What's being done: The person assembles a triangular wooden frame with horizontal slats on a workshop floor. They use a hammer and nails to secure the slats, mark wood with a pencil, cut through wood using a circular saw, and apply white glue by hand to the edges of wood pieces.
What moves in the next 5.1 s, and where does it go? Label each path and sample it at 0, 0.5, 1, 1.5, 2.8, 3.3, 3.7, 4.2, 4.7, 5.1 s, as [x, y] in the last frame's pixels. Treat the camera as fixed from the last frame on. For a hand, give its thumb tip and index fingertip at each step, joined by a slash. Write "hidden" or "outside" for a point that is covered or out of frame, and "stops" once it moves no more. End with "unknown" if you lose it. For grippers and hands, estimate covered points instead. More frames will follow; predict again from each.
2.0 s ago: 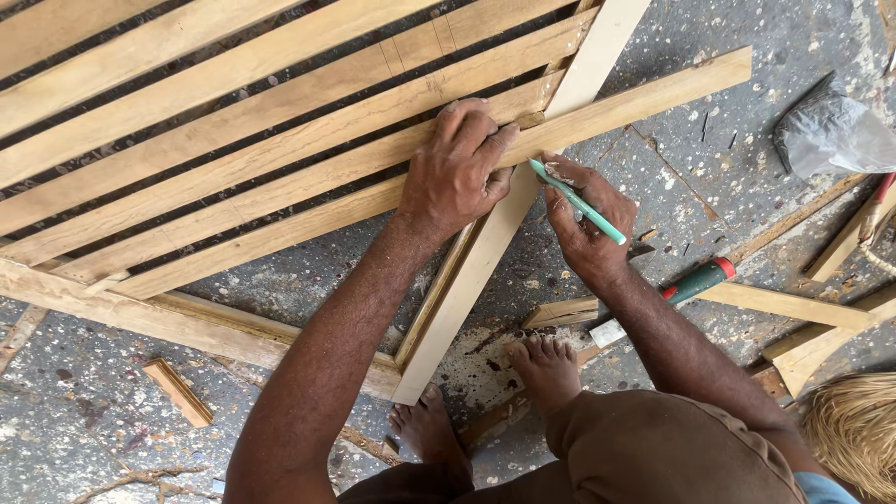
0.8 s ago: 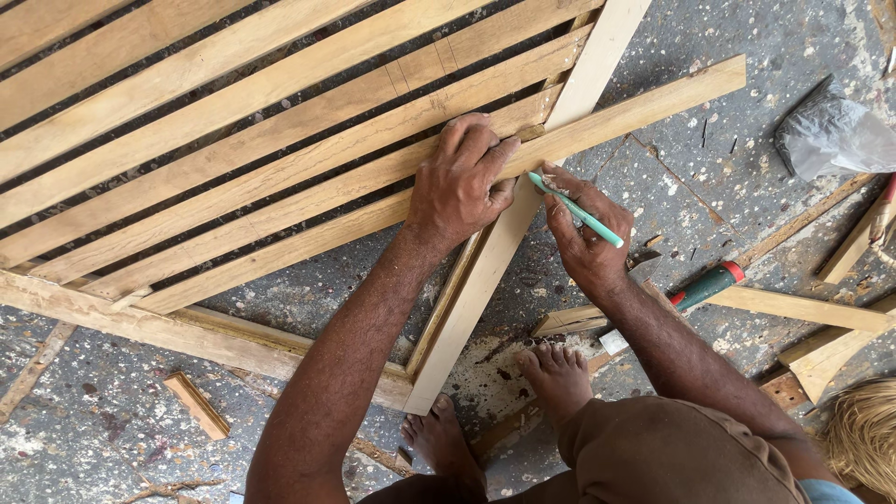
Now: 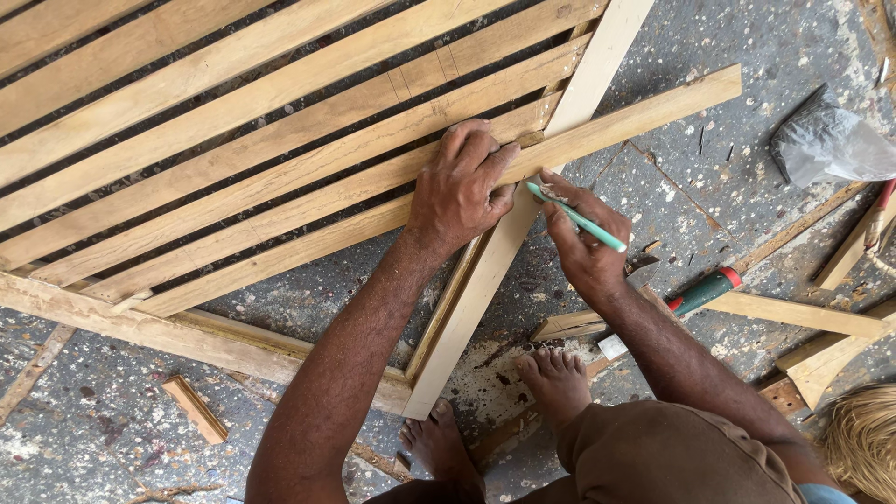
mint green pencil: [575, 218] [590, 203] [592, 208] [592, 209] [519, 137] [672, 179] [748, 275] [865, 276] [624, 193] [479, 163]
long wooden slat: [413, 207] [414, 217] [416, 223] [416, 223] [396, 196] [374, 191] [537, 156] [501, 135] [446, 120] [469, 78]
short angled wooden guide strip: [798, 315] [798, 315] [798, 315] [798, 315] [798, 315] [798, 315] [798, 315] [862, 253] [601, 190] [472, 195]
left hand: [502, 182]/[510, 142] [502, 197]/[509, 156] [502, 202]/[509, 164] [503, 201]/[510, 164] [493, 179]/[489, 136] [457, 166]/[456, 128] [506, 221]/[491, 186] [482, 224]/[456, 199] [459, 203]/[421, 183] [440, 203]/[405, 177]
right hand: [553, 203]/[547, 190] [570, 187]/[575, 171] [567, 198]/[571, 173] [564, 198]/[567, 175] [514, 134]/[514, 109] [652, 148]/[654, 132] [723, 279]/[749, 249] [818, 259]/[852, 255] [580, 203]/[614, 165] [445, 194]/[466, 131]

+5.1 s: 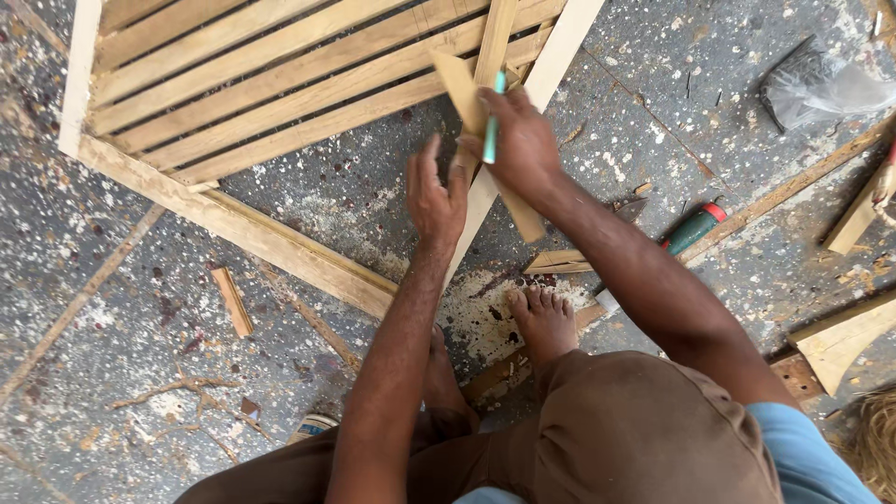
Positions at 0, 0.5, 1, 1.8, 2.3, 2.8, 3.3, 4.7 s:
mint green pencil: [494, 119] [535, 182] [537, 193] [539, 199] [541, 158] [502, 118] [505, 118] [580, 111]
long wooden slat: [493, 49] [489, 68] [487, 75] [484, 88] [484, 83] [488, 77] [487, 80] [477, 79]
short angled wooden guide strip: [483, 140] [470, 137] [467, 128] [466, 130] [469, 129] [470, 127] [470, 127] [558, 59]
left hand: [461, 158]/[434, 135] [471, 138]/[448, 107] [487, 156]/[449, 112] [486, 163]/[448, 118] [486, 159]/[449, 116] [490, 159]/[452, 115] [489, 162]/[452, 117] [474, 159]/[449, 126]
right hand: [462, 143]/[486, 92] [510, 191]/[518, 163] [508, 208]/[512, 185] [510, 215]/[513, 192] [521, 162]/[517, 154] [485, 136]/[488, 119] [494, 138]/[492, 126] [560, 144]/[572, 107]

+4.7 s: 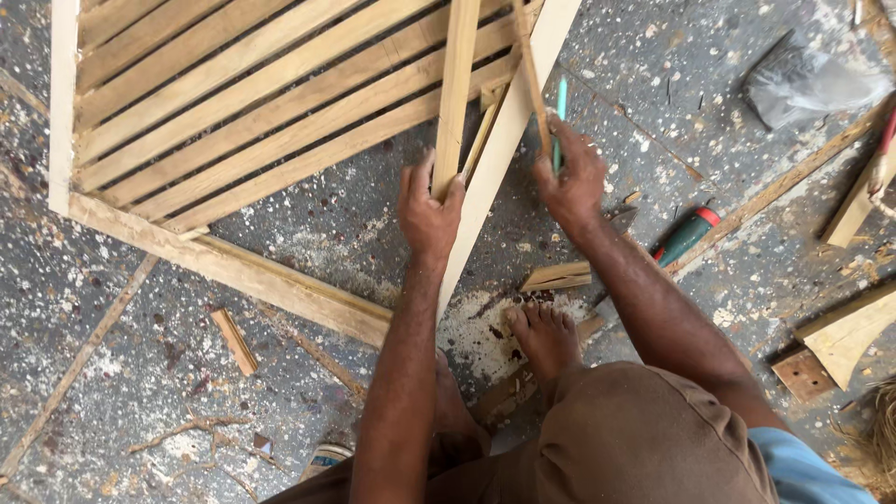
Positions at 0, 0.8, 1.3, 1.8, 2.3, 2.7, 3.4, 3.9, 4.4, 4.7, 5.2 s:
mint green pencil: [560, 123] [587, 155] [586, 168] stops
long wooden slat: [455, 98] [524, 67] [506, 52] [505, 48] [506, 44] [525, 41] [508, 171] [515, 205] [516, 212] stops
short angled wooden guide strip: [532, 77] [416, 206] stops
green circular saw: hidden outside outside outside outside outside [651, 66] [619, 88] [615, 94] [623, 92] [611, 96]
left hand: [460, 176]/[432, 146] [507, 140]/[484, 101] [485, 141]/[465, 110] [506, 106]/[472, 70] [511, 105]/[467, 63] [526, 99]/[492, 65] [551, 103]/[516, 67] [559, 98]/[530, 66] [560, 82]/[541, 49] stops
right hand: [545, 154]/[553, 116] [596, 195]/[596, 176] outside outside outside outside [750, 92]/[767, 39] [705, 109]/[727, 48] [727, 113]/[727, 68] [735, 106]/[745, 67] [725, 111]/[733, 50]

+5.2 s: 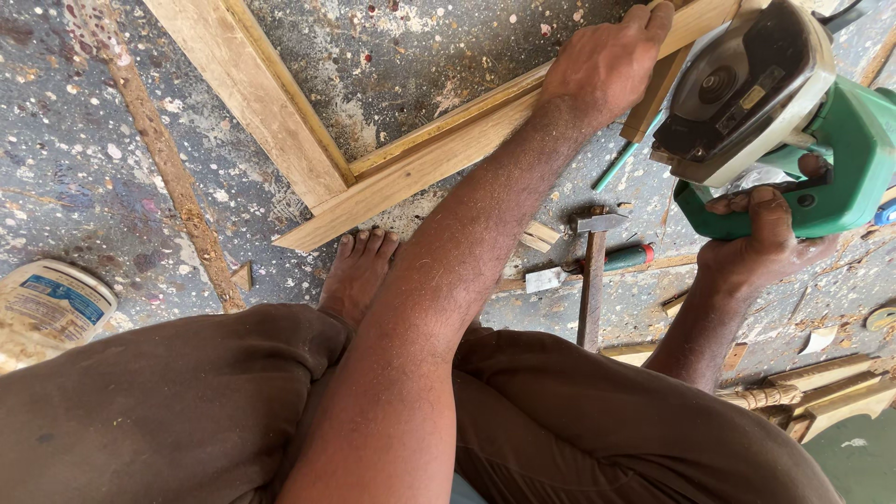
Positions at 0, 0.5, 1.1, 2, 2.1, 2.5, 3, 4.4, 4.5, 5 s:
long wooden slat: [483, 134] [485, 133] [485, 132] [491, 126] [492, 125] [495, 123] [496, 121] [495, 123] [495, 121] [640, 47]
green circular saw: [778, 123] [779, 123] [784, 116] [783, 103] [786, 101] [791, 93] [800, 87] [827, 46] [838, 32] outside
left hand: [635, 48]/outside [634, 51]/outside [635, 50]/outside [640, 47]/[653, 3] [638, 47]/[654, 1] [634, 48]/[653, 3] [635, 49]/[651, 2] [630, 48]/[644, 9] [632, 45]/[643, 5] [603, 61]/outside
right hand: [767, 197]/[803, 157] [763, 194]/[799, 155] [764, 193]/[801, 152] [764, 183]/[797, 152] [765, 182]/[797, 146] [765, 175]/[801, 141] [773, 167]/[807, 131] [791, 123]/[825, 86] [799, 105]/[836, 68] [842, 302]/[836, 296]

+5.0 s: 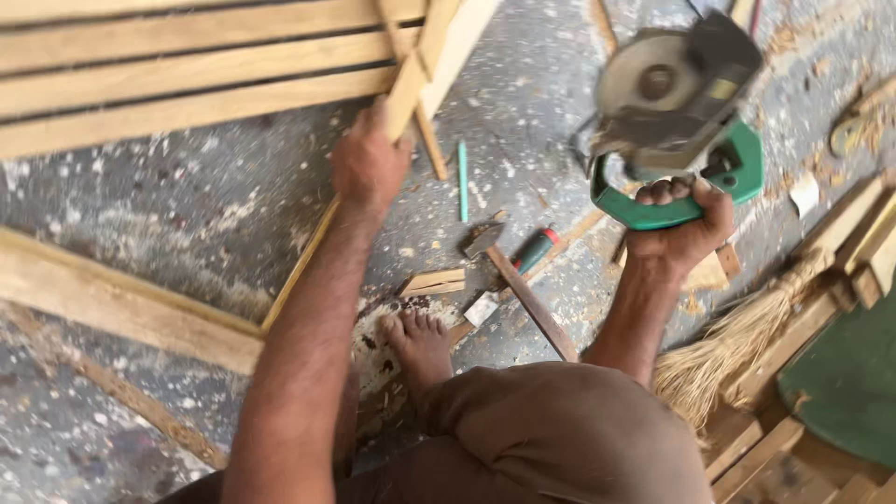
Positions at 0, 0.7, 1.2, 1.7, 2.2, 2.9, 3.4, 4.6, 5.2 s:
long wooden slat: [385, 133] [335, 170] [3, 199] [167, 265] [172, 271] [190, 276] stops
short angled wooden guide strip: [412, 87] [412, 87] [412, 87] [412, 87] [531, 9] [536, 65] [538, 94] stops
short wooden slat offcut: [440, 28] [440, 28] [440, 28] [440, 28] [440, 28] [535, 43] [564, 87] stops
green circular saw: [679, 119] [721, 208] [717, 230] [711, 240] [711, 240] [711, 240] [711, 240] hidden hidden
left hand: [410, 136]/[382, 96] [331, 194]/[310, 143] [156, 201]/[179, 161] [253, 263]/[272, 229] [280, 285]/[273, 226] outside outside [58, 331]/[24, 337] outside
right hand: [700, 181]/[694, 180] [745, 245]/[739, 246] [753, 262]/[739, 229] [506, 161]/[518, 131] [516, 80]/[541, 21] [528, 98]/[531, 83] [369, 116]/[380, 99] [453, 116]/[444, 82] unknown

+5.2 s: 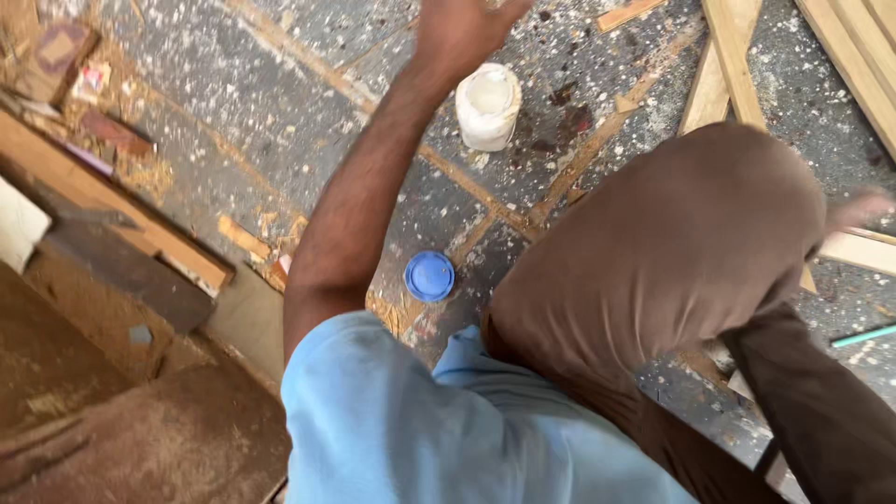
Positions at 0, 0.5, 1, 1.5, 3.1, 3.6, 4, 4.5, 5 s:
white glue jar: [487, 108] [485, 101] outside outside hidden hidden hidden outside outside
left hand: [503, 17]/[492, 11] [524, 122]/[443, 87] [637, 31]/outside [864, 89]/outside unknown

